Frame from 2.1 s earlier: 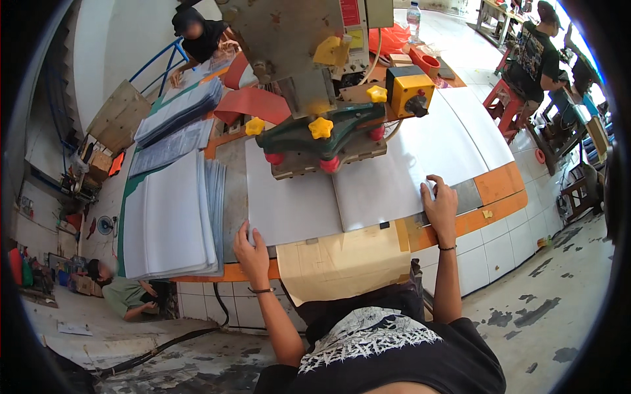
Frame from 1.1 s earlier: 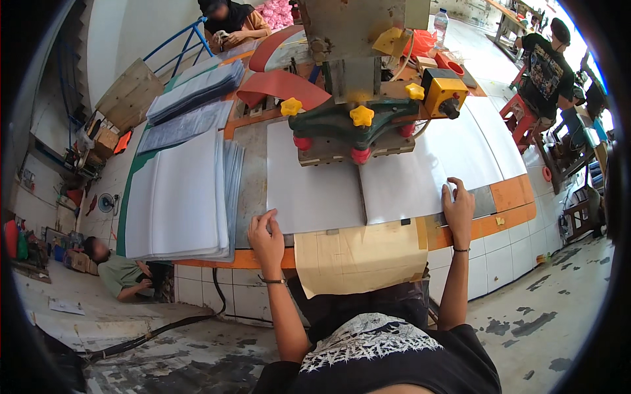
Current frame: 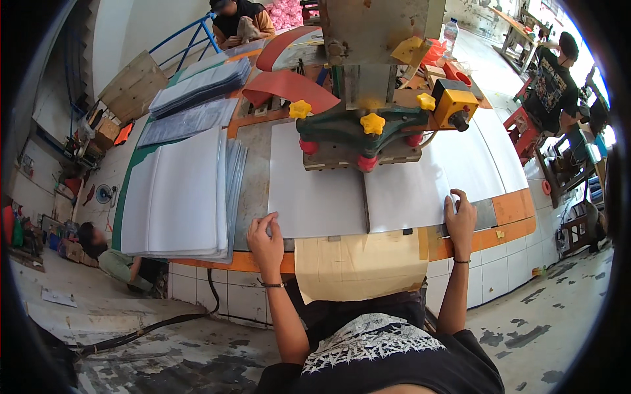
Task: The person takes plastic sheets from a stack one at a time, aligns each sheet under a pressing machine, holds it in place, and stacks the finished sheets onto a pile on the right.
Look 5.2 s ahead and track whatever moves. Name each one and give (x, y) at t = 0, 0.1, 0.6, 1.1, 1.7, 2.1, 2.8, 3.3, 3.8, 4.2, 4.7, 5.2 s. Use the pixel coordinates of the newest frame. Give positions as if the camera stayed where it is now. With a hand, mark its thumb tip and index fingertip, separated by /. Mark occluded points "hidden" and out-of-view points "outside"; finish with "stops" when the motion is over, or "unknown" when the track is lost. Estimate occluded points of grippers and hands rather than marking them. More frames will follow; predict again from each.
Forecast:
right hand: (448, 196)/(453, 191) (448, 196)/(453, 191) (448, 196)/(452, 191) (448, 196)/(453, 191) (449, 196)/(452, 190) (448, 195)/(452, 189) (449, 195)/(453, 189) (449, 194)/(453, 188) (469, 186)/(470, 182) (463, 181)/(476, 167) (469, 171)/(481, 158) (466, 200)/(477, 172)

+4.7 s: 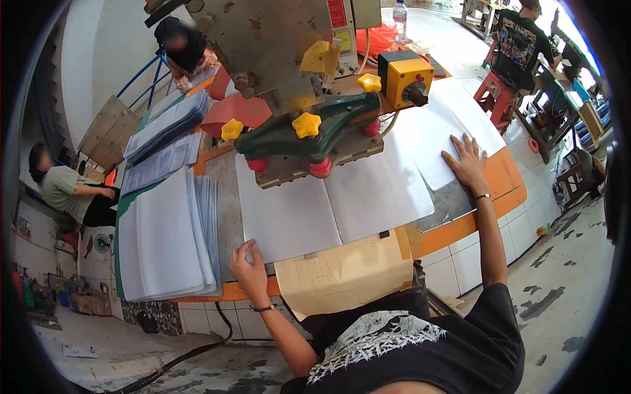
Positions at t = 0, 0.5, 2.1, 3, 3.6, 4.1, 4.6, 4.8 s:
white plastic folder sheet: (328, 199) (332, 198) (369, 170) (459, 127) (445, 128) stops
left hand: (255, 244)/(252, 239) (256, 246)/(253, 240) (285, 231)/(277, 220) (284, 241)/(286, 235) (285, 241)/(287, 235) (233, 259)/(221, 255) (212, 265)/(184, 252) (211, 262)/(180, 252)
right hand: (443, 153)/(454, 136) (446, 184)/(453, 151) (449, 148)/(449, 145) (511, 114)/(515, 118) (471, 137)/(482, 128) (463, 156)/(472, 146) (462, 166)/(469, 157) (462, 166)/(469, 157)

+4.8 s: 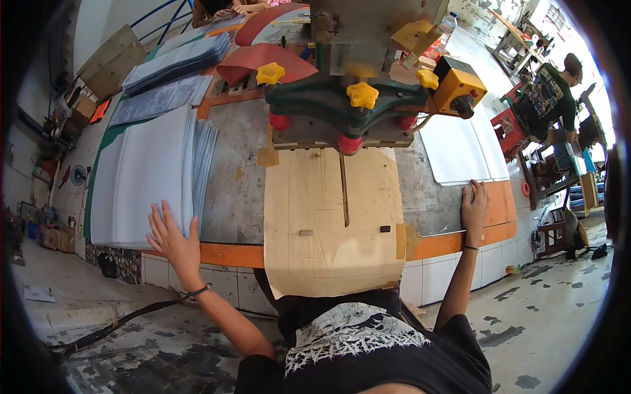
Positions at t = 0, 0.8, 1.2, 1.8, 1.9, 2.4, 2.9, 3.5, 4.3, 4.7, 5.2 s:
white plastic folder sheet: (139, 179) (133, 192) (140, 197) (197, 224) (209, 229) (259, 227) (339, 174) (347, 178) stops
left hand: (193, 215)/(162, 197) (191, 207)/(189, 201) (212, 228)/(211, 216) (174, 280)/(176, 268) (179, 274)/(182, 262) (217, 259)/(210, 248) (246, 194)/(236, 188) (244, 210)/(242, 207) stops
right hand: (467, 185)/(474, 179) (477, 192)/(477, 188) (296, 237)/(283, 216) (287, 231)/(285, 209) (300, 236)/(297, 214) (361, 234)/(356, 218) (424, 168)/(424, 157) (432, 196)/(431, 191) (434, 197)/(435, 192) stops

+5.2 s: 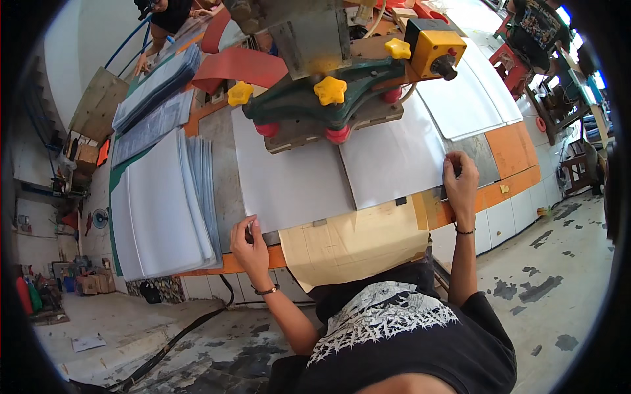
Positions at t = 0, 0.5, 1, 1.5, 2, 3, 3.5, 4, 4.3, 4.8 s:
left hand: (255, 217)/(255, 215) (254, 215)/(251, 211) (253, 216)/(252, 209) (255, 217)/(253, 210) (253, 215)/(246, 212) (270, 211)/(245, 205) (264, 211)/(244, 205) (260, 211)/(244, 206) (261, 211)/(243, 206) (267, 209)/(246, 204)

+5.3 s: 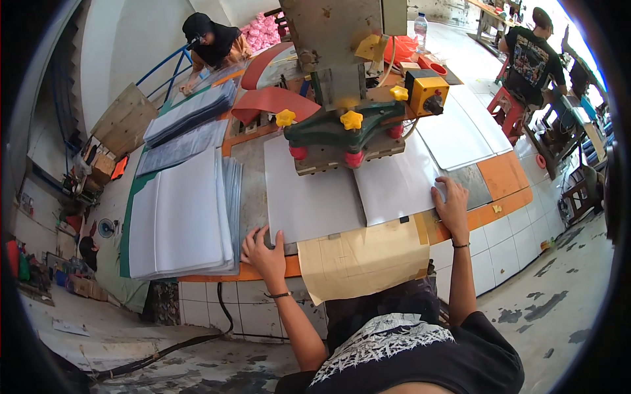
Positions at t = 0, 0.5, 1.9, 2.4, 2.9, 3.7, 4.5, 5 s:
white plastic folder sheet: (356, 183) (357, 185) (357, 184) (358, 187) (355, 184) (357, 184) (446, 137) (473, 130)
left hand: (281, 230)/(267, 226) (280, 233)/(274, 229) (282, 233)/(276, 231) (298, 237)/(282, 231) (298, 238)/(281, 231) (305, 246)/(283, 229) (303, 246)/(280, 232) (301, 245)/(280, 234)
right hand: (435, 187)/(438, 179) (436, 188)/(438, 183) (436, 188)/(438, 181) (420, 197)/(430, 183) (428, 187)/(451, 170) (433, 178)/(424, 170) (486, 122)/(490, 114) (513, 142)/(524, 146)

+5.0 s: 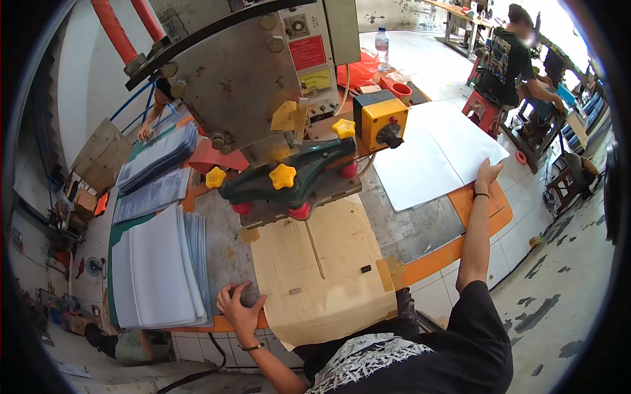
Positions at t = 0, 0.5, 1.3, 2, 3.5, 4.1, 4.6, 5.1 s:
white plastic folder sheet: (441, 153) (446, 152) (425, 160) stops
white plastic folder sheet: (149, 269) (149, 269) (149, 269) (149, 269) (266, 291) (320, 243) (321, 230) (321, 236)
left hand: (268, 293)/(247, 283) (268, 292)/(247, 282) (238, 292)/(235, 290) (202, 298)/(180, 293) (228, 335)/(223, 329) (246, 291)/(231, 284) (247, 271)/(241, 263) (243, 277)/(241, 269)
right hand: (487, 152)/(501, 155) (486, 152)/(496, 144) (497, 151)/(506, 145) (435, 226)/(431, 222) (342, 309)/(342, 306) (408, 222)/(409, 203) (403, 215)/(402, 205) (405, 221)/(401, 215)

